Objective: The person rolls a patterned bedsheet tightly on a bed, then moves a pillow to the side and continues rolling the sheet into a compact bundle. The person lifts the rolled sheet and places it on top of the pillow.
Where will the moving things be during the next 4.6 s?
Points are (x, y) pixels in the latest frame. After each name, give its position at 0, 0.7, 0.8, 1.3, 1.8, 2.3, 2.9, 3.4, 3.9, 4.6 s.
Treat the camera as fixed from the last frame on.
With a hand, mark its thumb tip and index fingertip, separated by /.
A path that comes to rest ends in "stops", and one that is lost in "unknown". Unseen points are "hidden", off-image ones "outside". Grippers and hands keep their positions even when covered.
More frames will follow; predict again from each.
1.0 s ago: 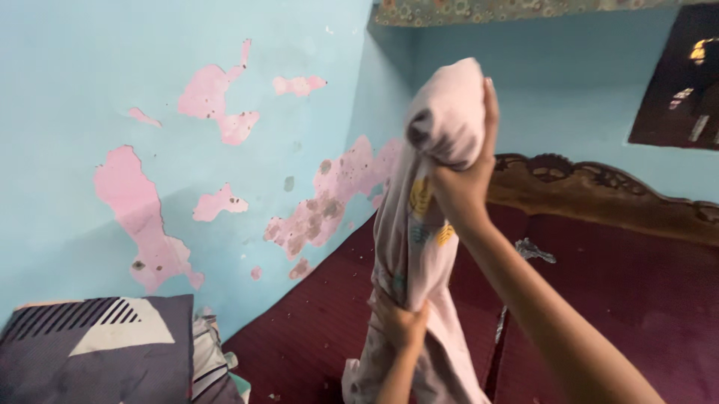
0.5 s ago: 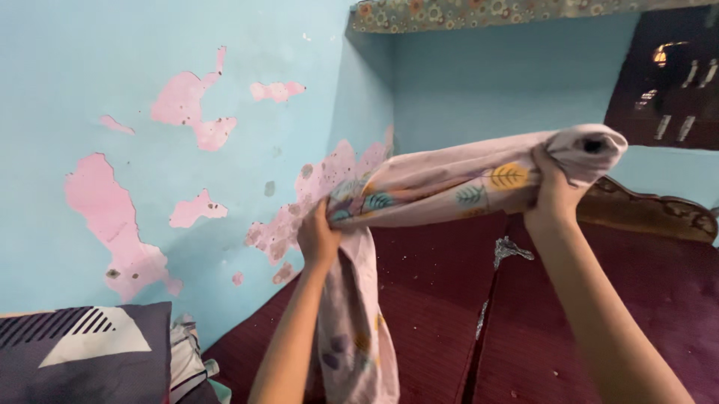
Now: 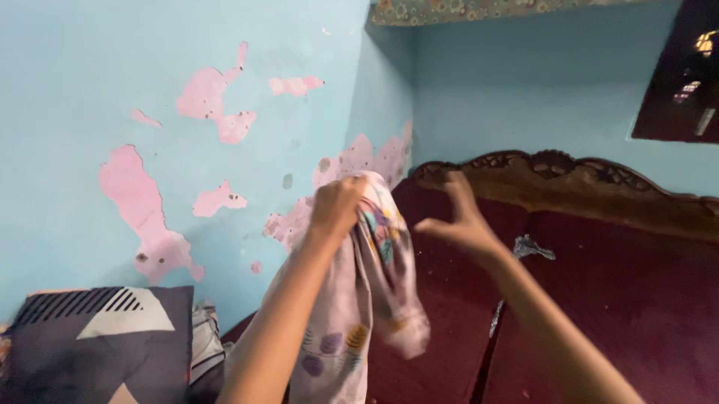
pink leaf-patterned bedsheet: (354, 264) (385, 275) (385, 274) (375, 271) (306, 288) (179, 322) (53, 358) (13, 347) (88, 356) (86, 364)
left hand: (348, 198)/(361, 181) (372, 232)/(338, 188) (377, 228)/(348, 193) (368, 185)/(345, 168) (281, 204)/(250, 188) (143, 234)/(97, 219) (29, 269)/outside outside (62, 311)/(69, 282) (55, 322)/(48, 288)
right hand: (424, 231)/(462, 176) (388, 223)/(393, 178) (385, 215)/(398, 173) (378, 232)/(414, 176) (298, 247)/(323, 183) (176, 266)/(183, 194) (62, 303)/(88, 230) (23, 297)/(50, 231) (97, 319)/(115, 272) (116, 294)/(110, 264)

